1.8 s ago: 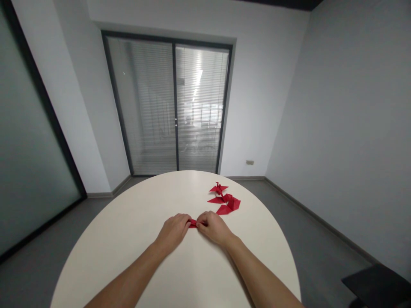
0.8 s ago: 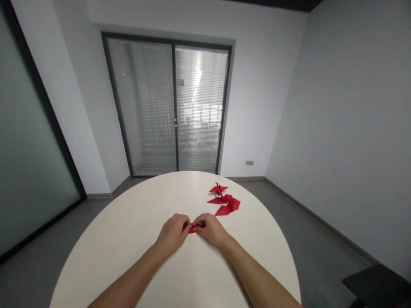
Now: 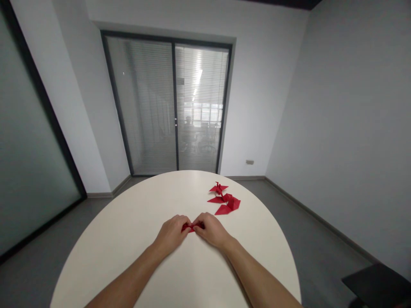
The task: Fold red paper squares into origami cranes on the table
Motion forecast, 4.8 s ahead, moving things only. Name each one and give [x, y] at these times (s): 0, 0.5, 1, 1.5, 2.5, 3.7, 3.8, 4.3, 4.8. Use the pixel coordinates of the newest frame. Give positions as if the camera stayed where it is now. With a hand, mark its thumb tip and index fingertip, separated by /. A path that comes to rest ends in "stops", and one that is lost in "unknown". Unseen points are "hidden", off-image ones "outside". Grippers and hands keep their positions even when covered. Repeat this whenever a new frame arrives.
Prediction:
left hand: [188, 227]/[190, 228] [185, 223]/[189, 224] [188, 222]/[190, 222] [188, 224]/[190, 218] [185, 225]/[188, 227] [187, 227]/[194, 225] [187, 227]/[193, 225] [186, 229]/[192, 226] [189, 232]/[195, 231]
right hand: [196, 228]/[193, 228] [196, 231]/[193, 222] [198, 226]/[194, 225] [198, 228]/[194, 226] [198, 226]/[194, 227] [203, 227]/[198, 229] [204, 227]/[198, 230] [206, 237]/[198, 236] [202, 232]/[193, 228]

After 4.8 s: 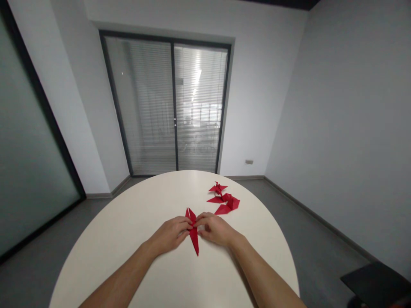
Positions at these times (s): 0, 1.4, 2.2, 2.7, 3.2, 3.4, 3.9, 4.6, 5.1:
red origami paper crane: [193, 229] [193, 229] [190, 218] [194, 220] [195, 224] [195, 226] [194, 221] [193, 218] [194, 210]
left hand: [188, 232]/[195, 230] [189, 226]/[191, 226] [185, 220]/[191, 217] [190, 215]/[192, 211] [191, 216]/[191, 218] [192, 217]/[189, 215] [189, 215]/[189, 216] [189, 220]/[187, 222] [191, 215]/[187, 217]
right hand: [202, 232]/[193, 228] [198, 224]/[195, 225] [200, 220]/[194, 216] [197, 214]/[195, 211] [198, 214]/[194, 214] [195, 219]/[193, 214] [195, 218]/[194, 210] [200, 213]/[201, 206] [192, 218]/[195, 205]

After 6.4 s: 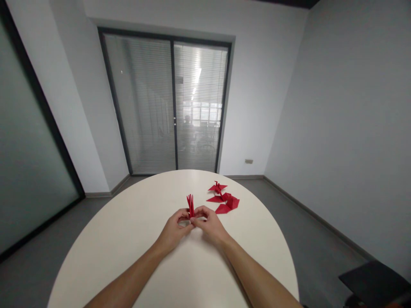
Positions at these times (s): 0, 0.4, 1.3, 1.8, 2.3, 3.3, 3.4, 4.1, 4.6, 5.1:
red origami paper crane: [191, 209] [189, 208] [191, 209] [192, 211] [192, 215] [192, 216] [192, 216] [192, 217] [192, 222] [193, 225]
left hand: [195, 224]/[193, 219] [194, 222]/[191, 220] [191, 220]/[187, 219] [189, 216]/[186, 215] [192, 217]/[187, 221] [190, 219]/[188, 215] [190, 220]/[188, 212] [189, 217]/[190, 215] [193, 222]/[193, 219] [193, 224]/[194, 221]
right hand: [190, 220]/[193, 215] [193, 217]/[192, 216] [194, 215]/[192, 210] [193, 217]/[196, 207] [195, 217]/[194, 212] [196, 219]/[194, 216] [195, 220]/[194, 212] [194, 217]/[195, 215] [196, 217]/[195, 207] [199, 211]/[200, 213]

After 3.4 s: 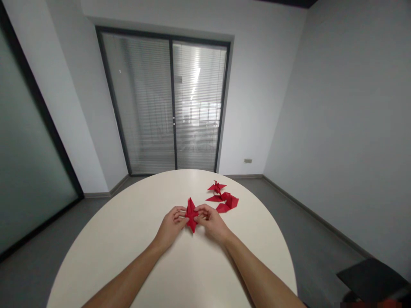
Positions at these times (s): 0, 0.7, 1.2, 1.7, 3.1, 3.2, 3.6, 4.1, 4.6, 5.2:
red origami paper crane: [191, 216] [191, 216] [192, 221] [193, 224] [193, 226] [193, 226] [193, 225] [195, 223] [194, 216] [197, 218]
left hand: [190, 219]/[188, 211] [189, 216]/[190, 214] [193, 221]/[193, 218] [192, 223]/[194, 220] [193, 221]/[195, 218] [193, 221]/[195, 219] [194, 222]/[193, 216] [192, 219]/[193, 217] [192, 214]/[192, 210] [195, 217]/[195, 209]
right hand: [195, 219]/[194, 212] [194, 217]/[194, 214] [195, 216]/[195, 206] [199, 211]/[200, 212] [196, 215]/[194, 213] [196, 216]/[193, 214] [196, 215]/[197, 214] [196, 213]/[196, 216] [198, 216]/[198, 217] [200, 215]/[201, 225]

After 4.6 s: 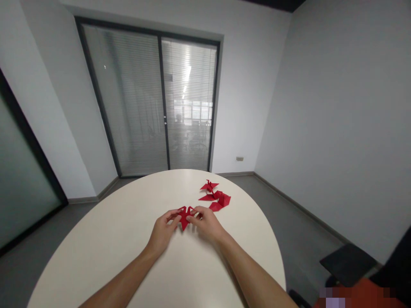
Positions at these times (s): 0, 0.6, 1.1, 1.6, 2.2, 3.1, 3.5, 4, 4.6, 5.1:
red origami paper crane: [184, 217] [188, 220] [225, 213] [231, 210] [230, 205] [223, 210] [221, 206] [181, 213] [174, 208] [181, 212]
left hand: [181, 216]/[182, 211] [185, 219]/[185, 211] [194, 227]/[192, 217] [195, 230]/[195, 221] [187, 228]/[190, 219] [177, 226]/[177, 214] [176, 226]/[177, 215] [182, 226]/[176, 205] [174, 213]/[173, 208] [172, 212]/[175, 204]
right hand: [187, 218]/[189, 219] [190, 217]/[191, 227] [228, 212]/[228, 224] [236, 213]/[238, 213] [227, 204]/[232, 198] [182, 227]/[182, 214] [221, 208]/[217, 202] [185, 203]/[185, 204] [175, 219]/[174, 212] [182, 214]/[182, 210]

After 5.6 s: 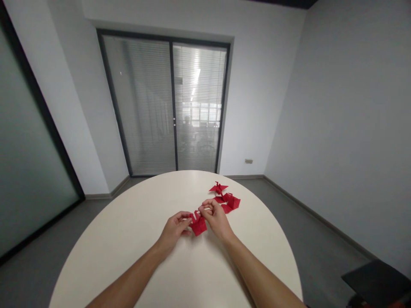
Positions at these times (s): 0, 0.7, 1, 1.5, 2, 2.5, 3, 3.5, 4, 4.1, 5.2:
red origami paper crane: [198, 223] [182, 207] [176, 205] [188, 207] [195, 205] [189, 207] [189, 211] [186, 210] [187, 213] [188, 213] [192, 215]
left hand: [193, 217]/[193, 217] [175, 205]/[175, 206] [172, 204]/[168, 206] [187, 214]/[189, 213] [190, 218]/[190, 218] [189, 214]/[188, 217] [187, 216]/[183, 219] [185, 211]/[180, 208] [187, 212]/[182, 209] [187, 213]/[184, 211] [188, 215]/[189, 204]
right hand: [199, 208]/[203, 206] [205, 207]/[208, 197] [203, 222]/[194, 210] [190, 219]/[195, 218] [198, 204]/[197, 207] [190, 211]/[190, 209] [192, 211]/[194, 209] [191, 211]/[192, 209] [194, 208]/[191, 207] [196, 208]/[192, 204] [197, 203]/[197, 202]

